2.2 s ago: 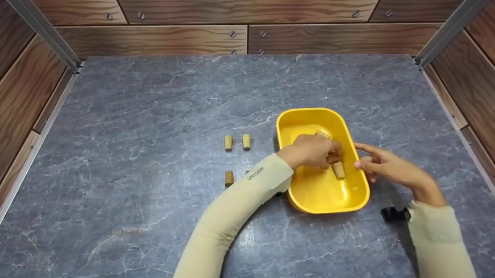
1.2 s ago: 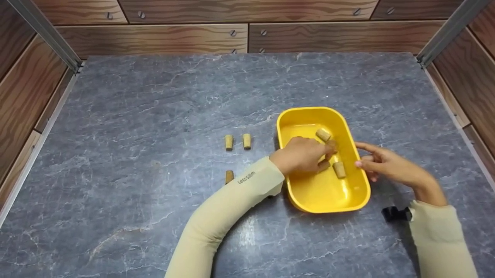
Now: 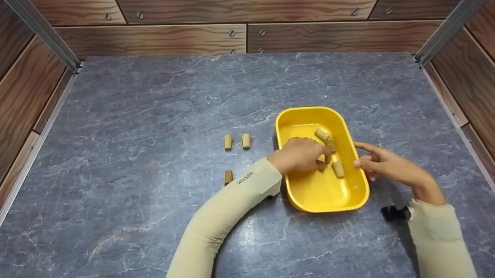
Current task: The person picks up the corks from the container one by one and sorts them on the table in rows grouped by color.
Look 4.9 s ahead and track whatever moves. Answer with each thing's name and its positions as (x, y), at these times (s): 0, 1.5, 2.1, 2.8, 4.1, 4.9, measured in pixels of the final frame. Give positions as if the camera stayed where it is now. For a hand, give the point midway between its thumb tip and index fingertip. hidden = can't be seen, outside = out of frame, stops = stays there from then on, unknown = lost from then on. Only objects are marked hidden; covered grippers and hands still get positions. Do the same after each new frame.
dark brown cork: (321, 165) (310, 145) (252, 141) (212, 170) (209, 180) hidden
left hand: (331, 170) (316, 153) (261, 148) (222, 175) (222, 179) (293, 167)

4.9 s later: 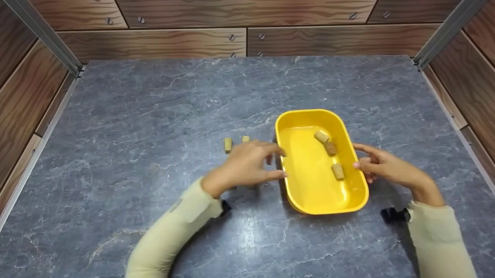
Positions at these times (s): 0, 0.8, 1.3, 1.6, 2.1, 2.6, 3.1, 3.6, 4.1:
light tan cork: (338, 171) (338, 171) (338, 171) (338, 171) (340, 171) (340, 170) (340, 169) (336, 162) (277, 141)
left hand: (293, 169) (335, 171) (344, 176) (346, 175) (344, 180) (343, 171) (340, 173) (339, 167) (283, 148)

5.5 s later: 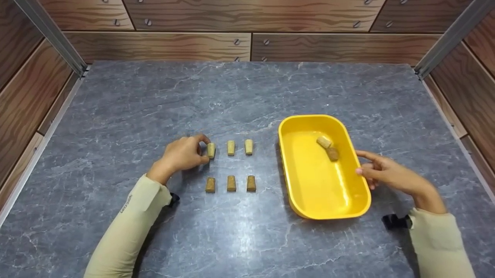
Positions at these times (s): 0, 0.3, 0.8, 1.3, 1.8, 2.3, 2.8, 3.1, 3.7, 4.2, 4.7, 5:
left hand: (219, 155) (219, 153) (219, 153) (225, 137) (253, 121) (316, 115) (369, 122) (371, 128) (359, 150) (350, 155) (341, 160) (340, 163)

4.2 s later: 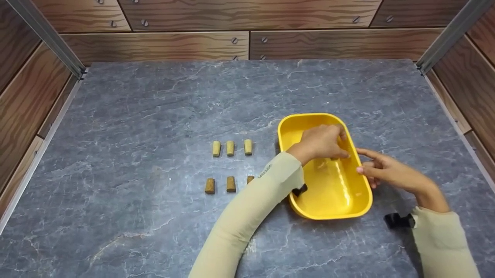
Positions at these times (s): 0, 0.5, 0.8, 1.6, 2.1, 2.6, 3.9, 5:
dark brown cork: hidden hidden hidden hidden (334, 127) (262, 130) (190, 173) (190, 175)
left hand: (351, 153) (342, 158) (341, 161) (335, 152) (339, 136) (272, 140) (202, 180) (206, 180)

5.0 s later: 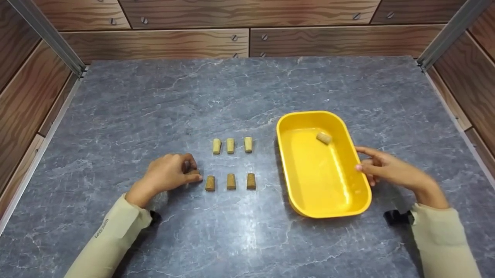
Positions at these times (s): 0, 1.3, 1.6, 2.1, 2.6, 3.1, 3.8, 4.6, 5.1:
dark brown cork: (191, 172) (191, 183) stops
left hand: (207, 177) (203, 176) (212, 154) (236, 118) (276, 92) (327, 93) (354, 118) (346, 127) (337, 143)

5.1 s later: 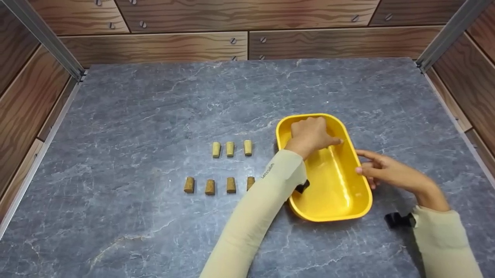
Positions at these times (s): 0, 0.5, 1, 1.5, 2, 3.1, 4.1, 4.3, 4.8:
light tan cork: hidden hidden hidden hidden hidden (341, 132) (258, 134) (238, 137) (198, 145)
left hand: (337, 145) (333, 146) (331, 147) (329, 150) (327, 152) (341, 141) (265, 144) (245, 146) (207, 153)

